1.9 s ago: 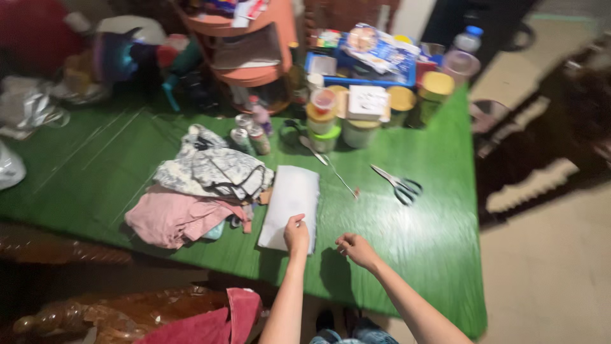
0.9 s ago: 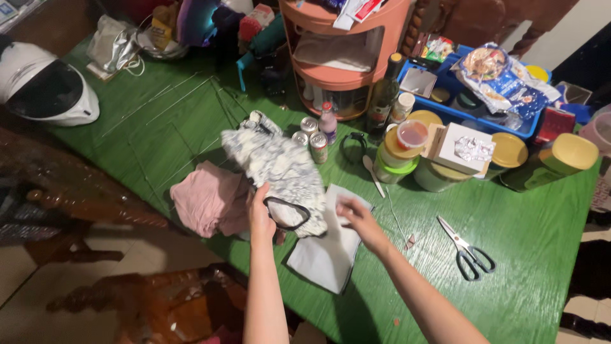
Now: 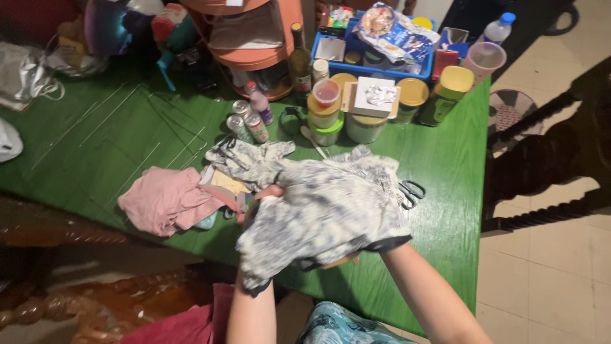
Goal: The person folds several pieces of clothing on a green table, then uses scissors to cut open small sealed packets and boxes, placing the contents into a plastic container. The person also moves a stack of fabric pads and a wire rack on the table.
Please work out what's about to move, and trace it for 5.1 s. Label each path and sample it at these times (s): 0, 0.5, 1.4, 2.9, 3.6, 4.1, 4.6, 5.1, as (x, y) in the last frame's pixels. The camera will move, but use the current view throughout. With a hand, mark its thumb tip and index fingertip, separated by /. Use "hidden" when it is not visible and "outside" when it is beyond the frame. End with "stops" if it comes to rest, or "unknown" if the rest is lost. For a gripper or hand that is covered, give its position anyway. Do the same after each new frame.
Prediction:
black-and-white patterned garment with black trim: (325, 212) (390, 202) (395, 252) (402, 277) stops
long black-and-white patterned garment: (246, 161) (246, 161) (246, 161) (326, 178) (385, 218) (433, 230) (440, 169) (393, 201)
dark-handled scissors: (411, 193) (405, 186) (397, 177) (400, 149) stops
left hand: (277, 206)/(288, 200) (357, 210)/(364, 194) (388, 240)/(379, 213) (388, 201)/(379, 173) (382, 239)/(399, 220) (388, 212)/(389, 196) (439, 177)/(456, 160) (373, 256)/(353, 220)
right hand: (351, 193)/(339, 170) (411, 199)/(401, 189) (396, 185)/(394, 173) (414, 169)/(405, 159) (480, 295)/(461, 278) (531, 266)/(524, 250) (457, 210)/(450, 198) (453, 239)/(457, 215)

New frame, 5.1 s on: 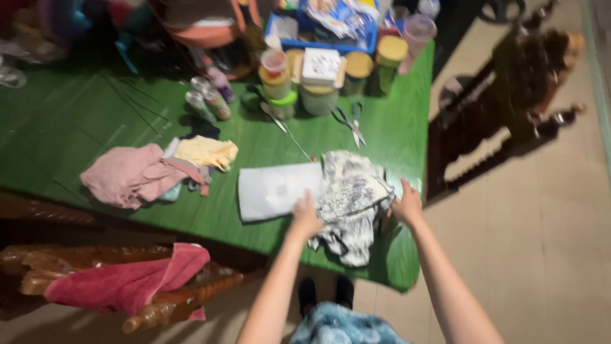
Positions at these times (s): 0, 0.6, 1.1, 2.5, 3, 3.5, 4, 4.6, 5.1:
small pink garment: (129, 176) (129, 176) (122, 172) (351, 195) (346, 188) stops
large pink garment: hidden hidden hidden (118, 176) (118, 176) (111, 171) (75, 139) (233, 139) (326, 138)
left hand: (326, 222)/(306, 190) (230, 176)/(227, 173) (154, 180)/(151, 183) (331, 206)/(316, 171) (261, 175)/(257, 172) (165, 182)/(148, 184) (127, 143)/(112, 131) (229, 125)/(210, 89) (279, 161)/(273, 138)
right hand: (391, 198)/(395, 178) (278, 171)/(268, 157) (206, 179)/(199, 171) (375, 173)/(388, 165) (294, 177)/(293, 151) (222, 176)/(217, 158) (228, 165)/(223, 153) (262, 131)/(259, 118) (362, 117)/(352, 110)

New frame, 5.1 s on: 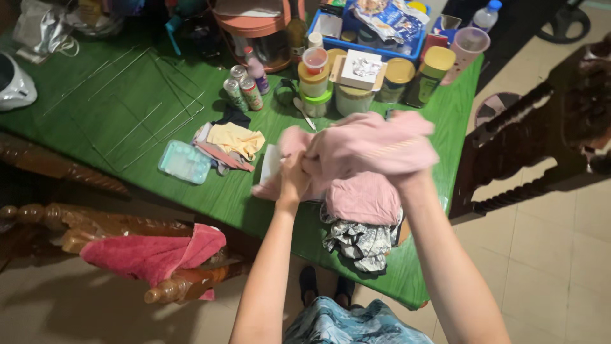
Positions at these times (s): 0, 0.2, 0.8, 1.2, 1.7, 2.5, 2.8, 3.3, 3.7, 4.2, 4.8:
large pink garment: (363, 146) (370, 160) (379, 158) (377, 196) (373, 194) (370, 180) stops
flat white mesh pouch: (273, 170) (273, 170) (273, 170) (273, 170) (273, 170) (284, 159) (302, 181) (291, 175) stops
teal plastic compartment case: (185, 161) (185, 161) (185, 161) (185, 161) (185, 161) (185, 161) (185, 161) (177, 153) (173, 154) (269, 118) (376, 194)
left hand: (309, 161)/(307, 137) (299, 140)/(292, 119) (363, 160)/(366, 153) (344, 186)/(339, 170) (325, 186)/(308, 178) (273, 177)/(263, 172) (290, 191)/(277, 179) (205, 169)/(191, 192) (181, 172)/(180, 185) (277, 148)/(256, 143) (376, 227)/(346, 182)
right hand: (401, 127)/(392, 119) (424, 153)/(419, 138) (416, 192)/(412, 163) (377, 208)/(390, 179) (373, 223)/(377, 186) (379, 217)/(373, 180) (335, 175)/(326, 160) (291, 184)/(278, 168) (278, 167)/(267, 156) (306, 142)/(306, 135) (371, 198)/(400, 176)

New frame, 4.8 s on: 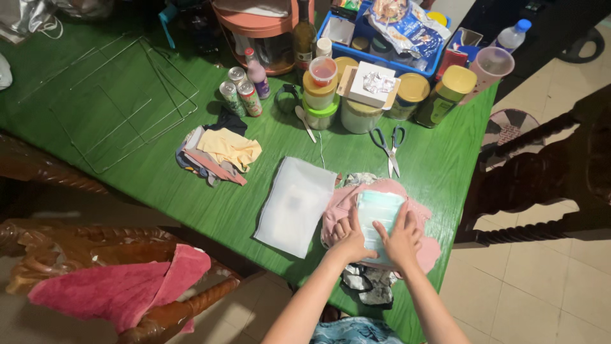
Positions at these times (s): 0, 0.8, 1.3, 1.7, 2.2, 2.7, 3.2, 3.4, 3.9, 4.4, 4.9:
teal plastic compartment case: (380, 225) (384, 193) stops
bunch of yellow, pink and blue fabric pieces: (220, 154) (225, 147) (266, 149) (269, 169) (250, 164) (256, 146) stops
stack of round fabric pads: hidden hidden (208, 143) (210, 146) (204, 156) (226, 145) (221, 185) (167, 219) (50, 302) outside outside
left hand: (377, 256)/(348, 204) (224, 156)/(196, 157) (235, 155)/(241, 151) (227, 164)/(214, 151) (210, 171)/(208, 167) (209, 141)/(211, 131) (177, 181)/(163, 172) (103, 235)/(102, 223) outside outside outside
right hand: (373, 224)/(406, 202) (246, 164)/(243, 158) (278, 123)/(273, 123) (272, 146)/(268, 143) (247, 154)/(231, 136) (241, 145)/(235, 108) (232, 162)/(228, 163) (180, 191)/(178, 188) (42, 296)/(40, 282) outside outside

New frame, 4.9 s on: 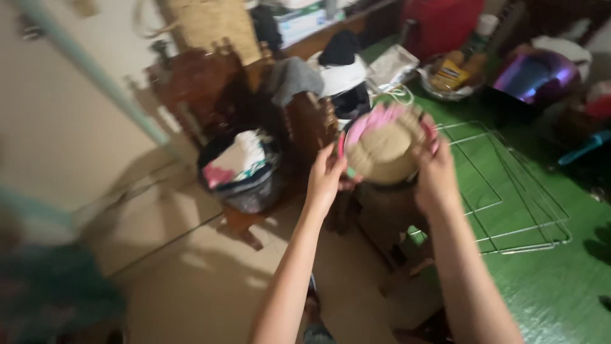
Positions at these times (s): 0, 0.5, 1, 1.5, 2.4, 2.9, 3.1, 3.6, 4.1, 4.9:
stack of round fabric pads: (387, 145) (433, 109) (406, 126) (399, 117) (399, 117) hidden hidden hidden hidden hidden
left hand: (345, 160)/(341, 145) (395, 113)/(394, 113) (395, 121)/(396, 116) (400, 125)/(400, 124) (550, 290)/(571, 289) outside outside outside outside outside
right hand: (416, 151)/(423, 139) (444, 94)/(452, 87) (405, 116)/(402, 112) (397, 124)/(398, 126) (540, 285)/(568, 278) outside outside outside outside outside

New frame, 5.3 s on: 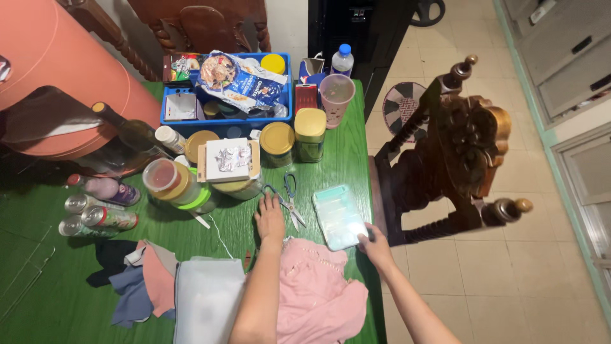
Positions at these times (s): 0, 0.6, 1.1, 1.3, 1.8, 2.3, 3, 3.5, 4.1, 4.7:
teal plastic compartment case: (340, 217) (337, 217) (340, 211) (340, 211) (340, 211) (340, 211) (340, 211) (340, 211) (339, 217) (339, 187)
dark-handled scissors: (287, 203) (283, 217) (288, 220) (285, 217) (287, 216) (287, 216) (287, 216) (287, 216) (287, 216) (286, 221)
small silver foil packets: (232, 158) (232, 158) (232, 158) (232, 158) (232, 158) (230, 158) (305, 217) (359, 229) (309, 253) (283, 252)
left hand: (276, 212)/(274, 198) (277, 224)/(275, 224) (289, 230)/(291, 232) (279, 223)/(272, 216) (220, 188)/(202, 188) (229, 173)/(204, 165) (315, 224)/(309, 215) (350, 233)/(342, 229) (314, 255)/(284, 254) (277, 254)/(266, 249)
right hand: (359, 236)/(363, 225) (326, 220)/(329, 197) (282, 245)/(290, 214) (287, 238)/(299, 211) (251, 182)/(257, 160) (241, 163)/(245, 157) (315, 213)/(313, 201) (378, 226)/(371, 224) (346, 258)/(330, 247) (302, 230)/(299, 224)

